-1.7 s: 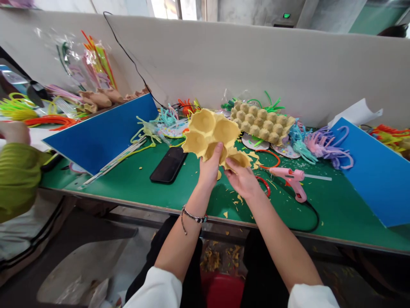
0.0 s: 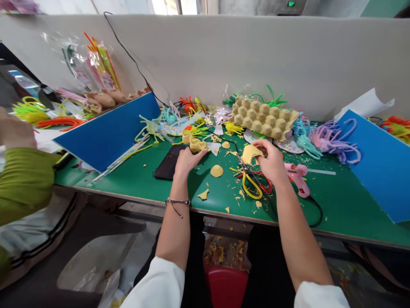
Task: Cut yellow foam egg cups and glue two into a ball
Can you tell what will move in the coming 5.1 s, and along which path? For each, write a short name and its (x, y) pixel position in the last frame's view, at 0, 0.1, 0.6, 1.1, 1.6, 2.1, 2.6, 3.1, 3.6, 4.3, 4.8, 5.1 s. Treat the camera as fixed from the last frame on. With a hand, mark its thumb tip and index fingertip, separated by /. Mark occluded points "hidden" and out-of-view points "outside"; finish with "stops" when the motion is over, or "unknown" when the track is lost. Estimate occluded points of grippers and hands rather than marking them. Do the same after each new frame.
single yellow egg cup: (252, 153) (258, 148) (255, 156) (257, 159) (247, 165) (232, 170) (233, 173) (233, 164) (226, 168) (224, 169) (231, 169) (227, 165)
small yellow carton scrap: (204, 195) (204, 195) (204, 195) (216, 206) hidden hidden hidden hidden hidden hidden hidden hidden
right hand: (253, 152)/(253, 144) (258, 150)/(256, 144) (260, 153)/(257, 149) (263, 156)/(260, 150) (251, 161)/(249, 160) (241, 164)/(251, 175) (245, 164)/(250, 181) (242, 167)/(244, 172) (238, 175)/(243, 185) (245, 183)/(245, 185) (246, 173)/(252, 185) (239, 181)/(244, 190)

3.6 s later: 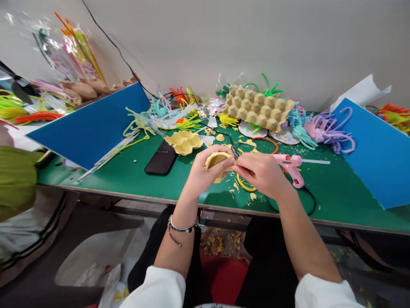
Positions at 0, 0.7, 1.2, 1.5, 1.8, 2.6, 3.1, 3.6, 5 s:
single yellow egg cup: (217, 161) (214, 161) (221, 161) (219, 158) (209, 149) (221, 149) (213, 140) (207, 130) (209, 135)
scissors with yellow and red handles: (245, 181) (245, 181) (245, 181) (245, 181) (245, 181) (243, 170) (250, 146) (245, 155) (240, 161)
left hand: (235, 157)/(230, 157) (226, 151)/(228, 153) (234, 155)/(233, 158) (230, 148)/(225, 149) (215, 142)/(212, 139) (222, 147)/(222, 139) (206, 139)/(214, 139) (209, 133)/(204, 130) (217, 139)/(205, 134)
right hand: (229, 167)/(236, 177) (236, 175)/(237, 177) (237, 165)/(244, 177) (230, 173)/(236, 183) (247, 200)/(249, 209) (249, 176)/(248, 171) (250, 151)/(254, 152) (233, 158)/(246, 158) (231, 159)/(243, 164)

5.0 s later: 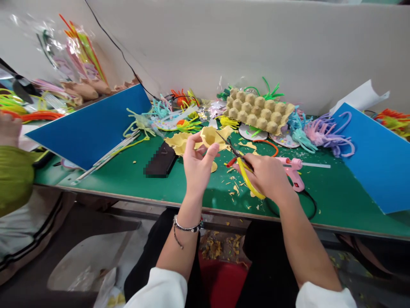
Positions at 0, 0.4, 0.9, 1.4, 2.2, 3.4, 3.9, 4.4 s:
scissors with yellow and red handles: (242, 163) (241, 161) (241, 160) (240, 160) (239, 161) (234, 162) stops
left hand: (219, 141)/(207, 136) (218, 141)/(209, 137) (217, 140)/(214, 140) (210, 137)/(214, 140) (205, 132)/(213, 141) unknown
right hand: (232, 162)/(244, 167) (231, 162)/(243, 164) (235, 160)/(246, 165) (230, 164)/(245, 168) (227, 172)/(242, 168) (222, 165)/(236, 163) stops

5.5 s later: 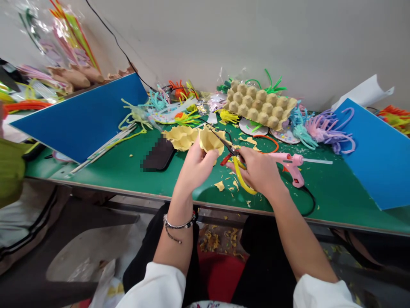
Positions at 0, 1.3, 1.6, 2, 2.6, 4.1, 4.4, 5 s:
single yellow egg cup: (211, 141) (215, 141) (213, 142) (213, 136) (217, 144) (219, 153) (218, 153) (213, 151)
left hand: (216, 151)/(215, 147) (216, 152)/(213, 153) (212, 153)/(209, 153) (219, 140)/(216, 140) (220, 153)/(216, 151) (229, 160)/(223, 157) (228, 162)/(221, 159) (219, 156)/(212, 156)
right hand: (226, 160)/(238, 159) (228, 169)/(243, 159) (226, 167)/(243, 163) (228, 159)/(242, 161) (224, 166)/(242, 165) (223, 166)/(240, 161) (223, 166)/(239, 164) (222, 168)/(241, 169)

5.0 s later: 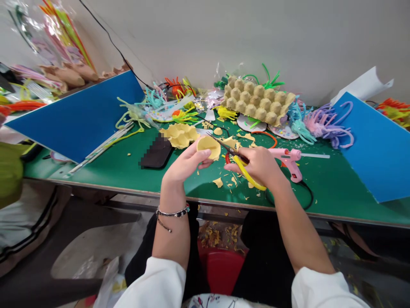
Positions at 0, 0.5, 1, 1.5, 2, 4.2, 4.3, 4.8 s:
single yellow egg cup: (209, 147) (206, 135) (200, 127) (207, 129) (208, 128) (201, 145) (204, 146) (221, 156)
scissors with yellow and red handles: (237, 158) (239, 153) (233, 154) (237, 153) (238, 151) (239, 153) (242, 152) (238, 147)
left hand: (215, 152)/(208, 152) (204, 128)/(208, 140) (194, 123)/(211, 118) (204, 134)/(212, 115) (201, 132)/(214, 124) (186, 123)/(205, 143) (187, 123)/(208, 145) (211, 132)/(227, 157)
right hand: (219, 165)/(239, 165) (223, 157)/(239, 158) (216, 159)/(233, 159) (216, 161)/(243, 160) (223, 150)/(246, 159) (222, 158)/(250, 163) (224, 156)/(251, 160) (219, 151)/(233, 151)

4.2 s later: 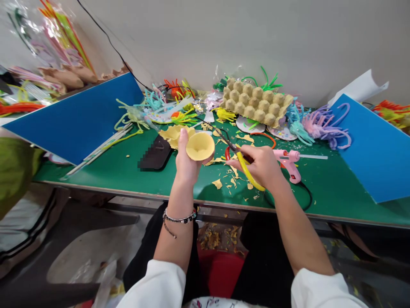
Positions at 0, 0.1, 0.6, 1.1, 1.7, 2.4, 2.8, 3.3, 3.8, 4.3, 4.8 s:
single yellow egg cup: (201, 146) (204, 147) (221, 158) (218, 139) (217, 139) (213, 142) (214, 143) (210, 144) (222, 160) (225, 146) (211, 146)
scissors with yellow and red handles: (239, 155) (241, 154) (237, 148) (254, 146) (244, 152) (242, 155) (243, 156) (243, 154) (239, 150) (253, 145) (241, 157)
left hand: (186, 124)/(205, 145) (187, 125)/(208, 146) (211, 134)/(227, 158) (207, 136)/(226, 138) (206, 141)/(224, 138) (191, 138)/(214, 141) (192, 137)/(214, 140) (188, 128)/(207, 133) (212, 134)/(230, 156) (216, 141)/(230, 139) (189, 134)/(212, 133)
right hand: (222, 160)/(249, 164) (224, 158)/(250, 161) (219, 152)/(232, 152) (235, 145)/(246, 150) (229, 156)/(248, 156) (226, 161)/(249, 160) (224, 163)/(252, 162) (227, 155)/(252, 161) (220, 153)/(239, 160) (235, 145)/(247, 155) (224, 168)/(245, 159)

